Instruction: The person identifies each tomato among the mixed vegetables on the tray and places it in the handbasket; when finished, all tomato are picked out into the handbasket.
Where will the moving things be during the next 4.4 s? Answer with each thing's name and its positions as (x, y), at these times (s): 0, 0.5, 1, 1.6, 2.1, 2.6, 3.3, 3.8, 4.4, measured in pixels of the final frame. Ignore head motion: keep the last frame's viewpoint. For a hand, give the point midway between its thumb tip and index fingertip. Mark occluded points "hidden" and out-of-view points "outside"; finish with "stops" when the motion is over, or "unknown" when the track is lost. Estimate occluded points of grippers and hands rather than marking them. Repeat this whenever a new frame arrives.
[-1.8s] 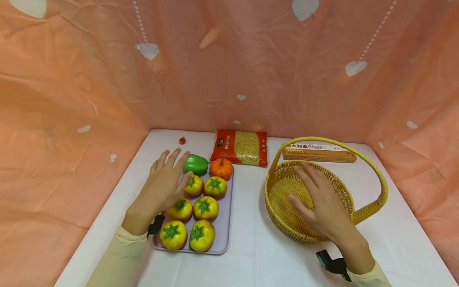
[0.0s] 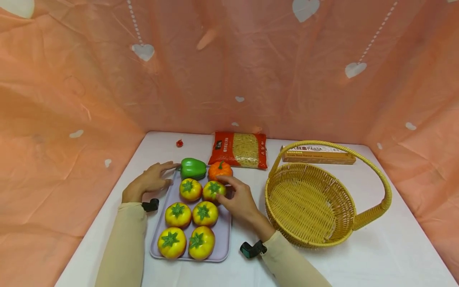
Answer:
yellow-red tomato: (214, 191) (213, 192) (213, 190) (220, 191) (270, 200) (303, 203) (282, 197) (283, 205) (283, 205)
right hand: (213, 187) (210, 193) (211, 190) (220, 189) (272, 198) (306, 203) (282, 195) (286, 194) (273, 205)

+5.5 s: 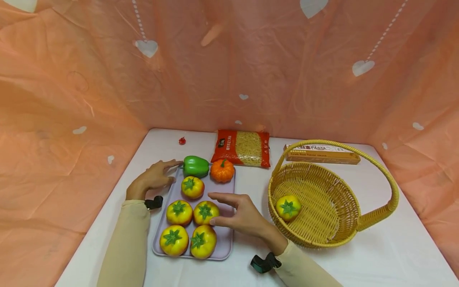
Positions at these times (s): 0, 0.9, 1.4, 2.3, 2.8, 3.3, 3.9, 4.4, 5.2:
yellow-red tomato: (206, 213) (206, 213) (206, 213) (235, 212) (293, 216) (321, 221) (305, 222) (295, 214) (289, 209)
right hand: (207, 209) (204, 213) (204, 212) (237, 210) (296, 217) (325, 222) (305, 220) (293, 213) (291, 205)

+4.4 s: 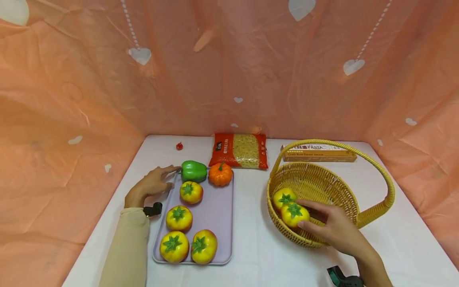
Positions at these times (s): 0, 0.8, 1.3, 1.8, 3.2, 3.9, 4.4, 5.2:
yellow-red tomato: (204, 246) (204, 246) (204, 246) (204, 246) (200, 247) (205, 249) (210, 247) (247, 241)
right hand: (293, 213) (290, 205) (286, 215) (259, 228) (197, 245) (203, 245) (209, 243) (249, 238)

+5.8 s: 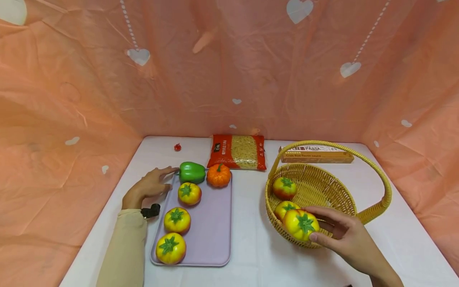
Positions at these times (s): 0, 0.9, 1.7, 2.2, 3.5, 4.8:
yellow-red tomato: (301, 226) (308, 192) (312, 200) stops
right hand: (305, 223) (312, 190) (291, 195) (244, 203) (190, 190) (196, 199)

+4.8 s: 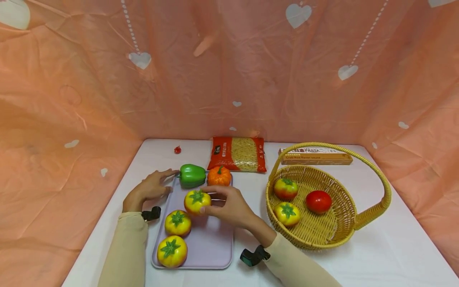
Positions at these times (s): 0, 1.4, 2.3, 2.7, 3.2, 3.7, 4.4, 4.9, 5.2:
yellow-red tomato: (197, 202) (304, 225) (292, 215) stops
right hand: (198, 201) (303, 222) (286, 207) (279, 205) (237, 216) (200, 216) (178, 221) stops

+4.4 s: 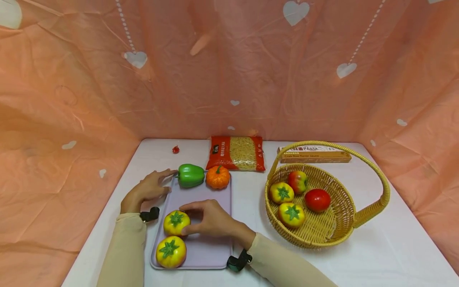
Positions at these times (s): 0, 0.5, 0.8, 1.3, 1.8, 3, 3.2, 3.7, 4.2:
yellow-red tomato: (176, 223) (176, 224) (179, 224) (198, 222) (241, 219) (310, 199) (306, 199) (307, 206) (310, 229)
right hand: (177, 221) (174, 223) (177, 222) (197, 220) (241, 216) (308, 196) (304, 198) (305, 196) (275, 198)

